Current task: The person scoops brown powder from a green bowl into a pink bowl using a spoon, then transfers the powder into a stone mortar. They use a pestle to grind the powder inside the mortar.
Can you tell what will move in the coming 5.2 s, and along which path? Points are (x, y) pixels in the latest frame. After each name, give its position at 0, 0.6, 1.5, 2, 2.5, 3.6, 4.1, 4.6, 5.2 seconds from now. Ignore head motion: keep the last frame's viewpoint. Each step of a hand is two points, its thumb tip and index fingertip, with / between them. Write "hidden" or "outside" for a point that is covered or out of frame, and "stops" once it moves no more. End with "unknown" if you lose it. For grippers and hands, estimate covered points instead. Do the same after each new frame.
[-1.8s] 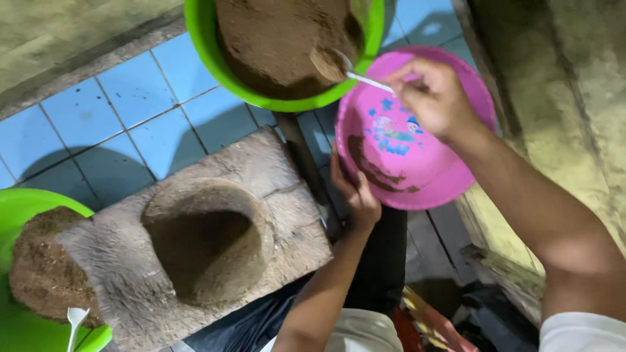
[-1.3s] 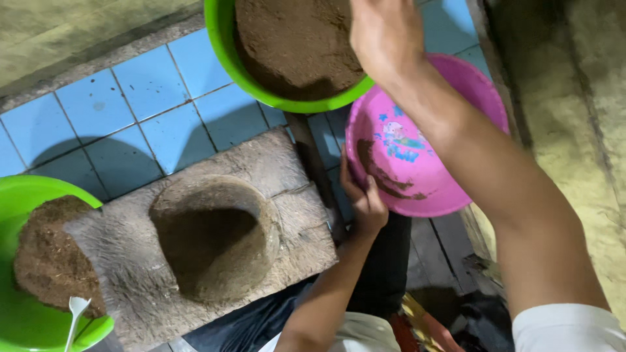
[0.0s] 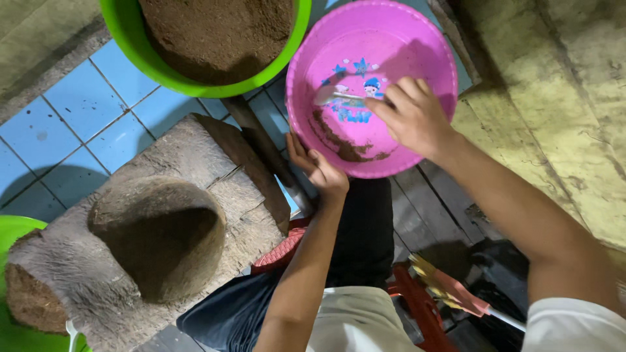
metal spoon: (347, 96) (356, 95) (342, 71) (356, 78) (369, 121) (342, 99) (371, 106) (396, 110) (394, 145)
right hand: (384, 109)/(370, 103) (394, 102)/(381, 98) (372, 86)/(365, 77) (393, 87)/(381, 85) (409, 116)/(399, 120) (381, 104)/(369, 106) (414, 110)/(404, 111) (436, 121)/(427, 118) (423, 164)/(422, 164)

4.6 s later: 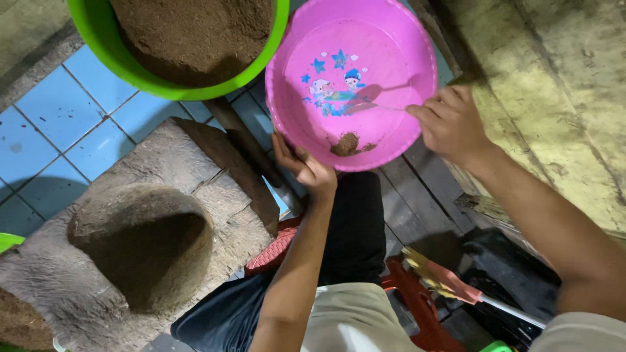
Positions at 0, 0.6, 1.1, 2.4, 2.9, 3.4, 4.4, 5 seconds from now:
metal spoon: (379, 107) (379, 141) (337, 143) (289, 57) (206, 22) (340, 90) (333, 85) (324, 61)
pink plastic bowl: (351, 82) (350, 83) (352, 85) (337, 84) (334, 82) (350, 84) stops
right hand: (419, 116)/(410, 113) (408, 159)/(408, 158) (370, 147)/(362, 146) (333, 54)/(322, 58) (251, 37)/(240, 33) (373, 97)/(362, 93) (365, 93)/(348, 83) (357, 70)/(347, 61)

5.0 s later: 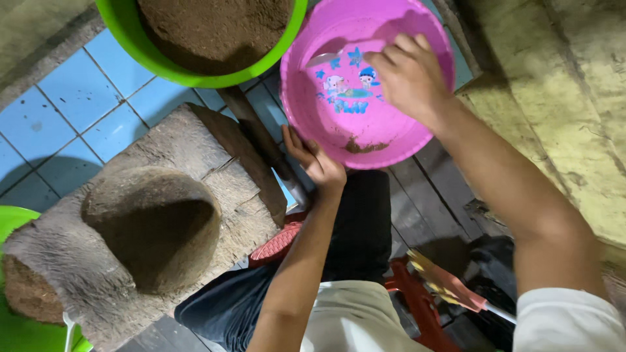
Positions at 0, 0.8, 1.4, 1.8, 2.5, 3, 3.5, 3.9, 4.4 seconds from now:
metal spoon: (342, 56) (341, 70) (360, 113) (389, 113) (392, 138) (401, 137) (416, 135) (404, 140) (410, 138)
right hand: (375, 67)/(366, 57) (377, 73)/(365, 72) (403, 110)/(391, 111) (428, 124)/(420, 121) (433, 139)/(425, 139) (442, 142)/(438, 142) (443, 137)/(439, 137) (433, 137)/(431, 138) (448, 143)/(444, 140)

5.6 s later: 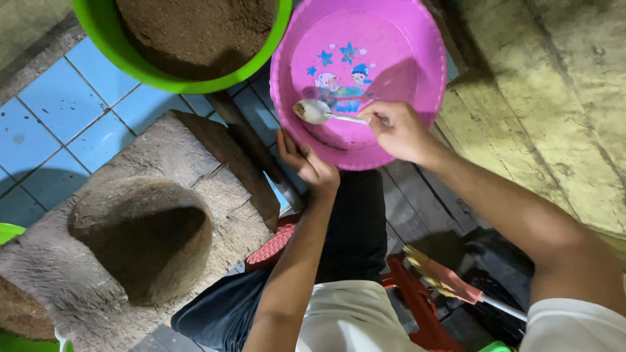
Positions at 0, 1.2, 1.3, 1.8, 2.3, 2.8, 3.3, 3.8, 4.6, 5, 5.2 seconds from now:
metal spoon: (333, 115) (249, 27) (290, 44) (325, 105) (337, 95) (370, 128) (340, 113) (358, 113) (394, 138) (369, 149) (346, 140)
right hand: (370, 120)/(358, 120) (311, 40)/(288, 33) (348, 56)/(328, 54) (358, 113)/(358, 113) (372, 97)/(366, 97) (410, 120)/(395, 124) (374, 113)/(364, 114) (396, 117)/(393, 118) (428, 148)/(422, 145) (399, 162)/(398, 160) (376, 149)/(373, 151)

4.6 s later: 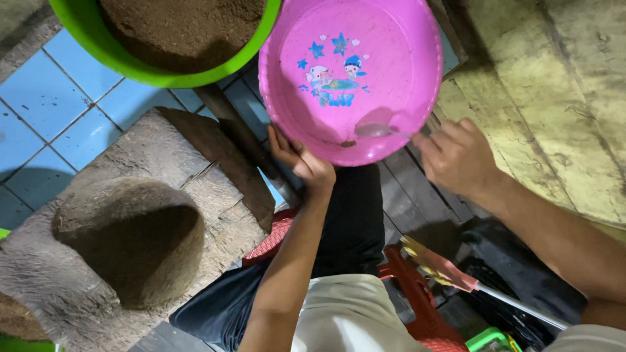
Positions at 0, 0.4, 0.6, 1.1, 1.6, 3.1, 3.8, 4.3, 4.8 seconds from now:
metal spoon: (389, 131) (364, 142) (341, 134) (328, 115) (298, 48) (367, 116) (360, 138) (374, 136) (387, 126)
right hand: (425, 141)/(419, 138) (395, 156)/(394, 154) (371, 142)/(368, 145) (363, 122)/(352, 123) (341, 52)/(331, 55) (408, 116)/(399, 114) (391, 144)/(385, 140) (411, 137)/(413, 140) (424, 136)/(421, 136)

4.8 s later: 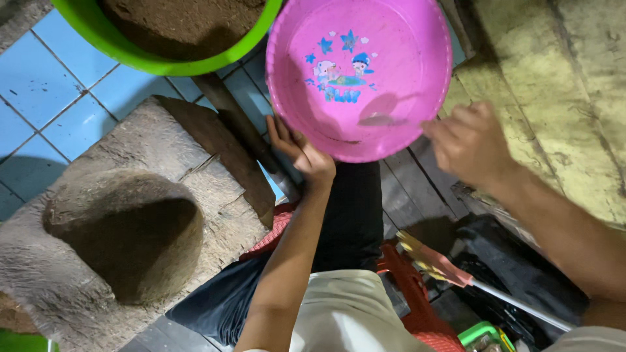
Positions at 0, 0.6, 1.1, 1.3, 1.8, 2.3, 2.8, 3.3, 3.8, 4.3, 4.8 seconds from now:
metal spoon: (394, 121) (375, 138) (324, 104) (321, 90) outside (338, 61) (319, 106) (323, 119) outside outside (90, 231)
pink plastic bowl: (359, 70) (361, 73) (359, 69) (357, 67) (354, 66) (351, 64) (356, 67) (354, 68) (351, 64) (327, 77) (195, 233)
left hand: (297, 134)/(269, 121) (298, 139)/(269, 126) (296, 133)/(268, 124) (295, 132)/(263, 124) (296, 134)/(275, 123) (299, 134)/(271, 122) (299, 133)/(268, 121) (295, 135)/(266, 124) (298, 133)/(273, 125) (288, 136)/(254, 123) outside
right hand: (432, 132)/(428, 132) (406, 143)/(411, 146) (357, 109)/(347, 111) (356, 95)/(344, 95) outside (367, 78)/(365, 72) (344, 134)/(337, 121) (355, 131)/(343, 129) (285, 2)/outside (283, 9)/(269, 1) (165, 246)/(128, 225)

